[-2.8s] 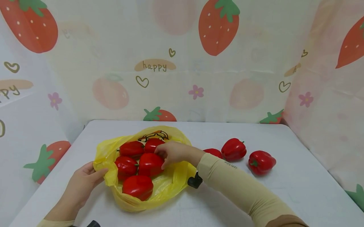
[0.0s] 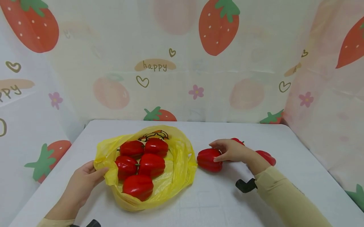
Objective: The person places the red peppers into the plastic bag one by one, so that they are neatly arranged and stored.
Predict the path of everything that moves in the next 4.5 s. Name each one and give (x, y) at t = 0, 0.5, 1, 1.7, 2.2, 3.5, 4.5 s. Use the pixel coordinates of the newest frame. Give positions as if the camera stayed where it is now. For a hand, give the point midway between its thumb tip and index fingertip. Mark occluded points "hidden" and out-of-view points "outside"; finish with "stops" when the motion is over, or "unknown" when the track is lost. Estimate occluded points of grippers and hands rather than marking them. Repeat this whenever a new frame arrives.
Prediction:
red bell pepper: (210, 160) (210, 160) (210, 160) (205, 151) (190, 151) (162, 172) (155, 179)
right hand: (207, 150) (208, 154) (209, 154) (204, 145) (192, 145) (166, 165) (158, 173)

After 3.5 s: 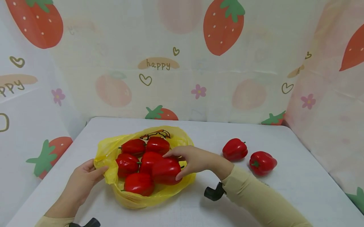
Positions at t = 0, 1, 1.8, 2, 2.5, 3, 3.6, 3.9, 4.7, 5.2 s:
red bell pepper: (166, 171) (158, 177) (160, 181) stops
right hand: (168, 164) (160, 171) (162, 176) (163, 174) (167, 167) (175, 159) (203, 146) (219, 143) (252, 145) (261, 149)

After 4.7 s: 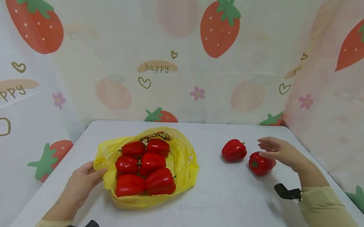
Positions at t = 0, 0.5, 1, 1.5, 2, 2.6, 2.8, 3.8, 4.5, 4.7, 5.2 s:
red bell pepper: (262, 163) (262, 163) (262, 163) (260, 163) (259, 163) (258, 162) (257, 158) (231, 141) (193, 137) (183, 138) (159, 146)
right hand: (250, 145) (260, 149) (260, 153) (255, 155) (253, 157) (253, 156) (252, 153) (228, 136) (192, 134) (183, 135) (160, 141)

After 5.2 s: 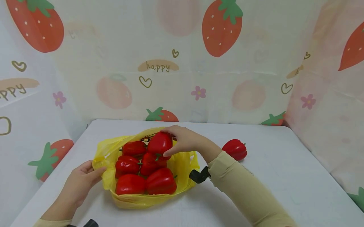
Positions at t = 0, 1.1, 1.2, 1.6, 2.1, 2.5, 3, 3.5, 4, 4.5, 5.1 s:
red bell pepper: (160, 146) (141, 143) (141, 143) (136, 146) stops
right hand: (161, 141) (142, 139) (142, 139) (138, 142) (140, 142) (142, 141) (148, 140) (162, 131) (187, 124) (208, 127) (225, 133)

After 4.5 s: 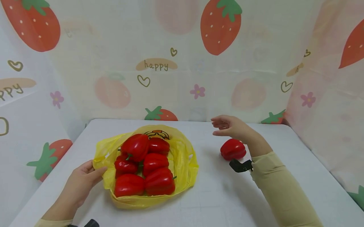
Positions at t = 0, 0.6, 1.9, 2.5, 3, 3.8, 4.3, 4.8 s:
red bell pepper: (233, 149) (233, 149) (234, 151) (221, 143) (205, 136) (165, 144) (150, 156) (145, 165)
right hand: (207, 126) (224, 133) (229, 144) (218, 136) (204, 131) (167, 138) (153, 148) (148, 156)

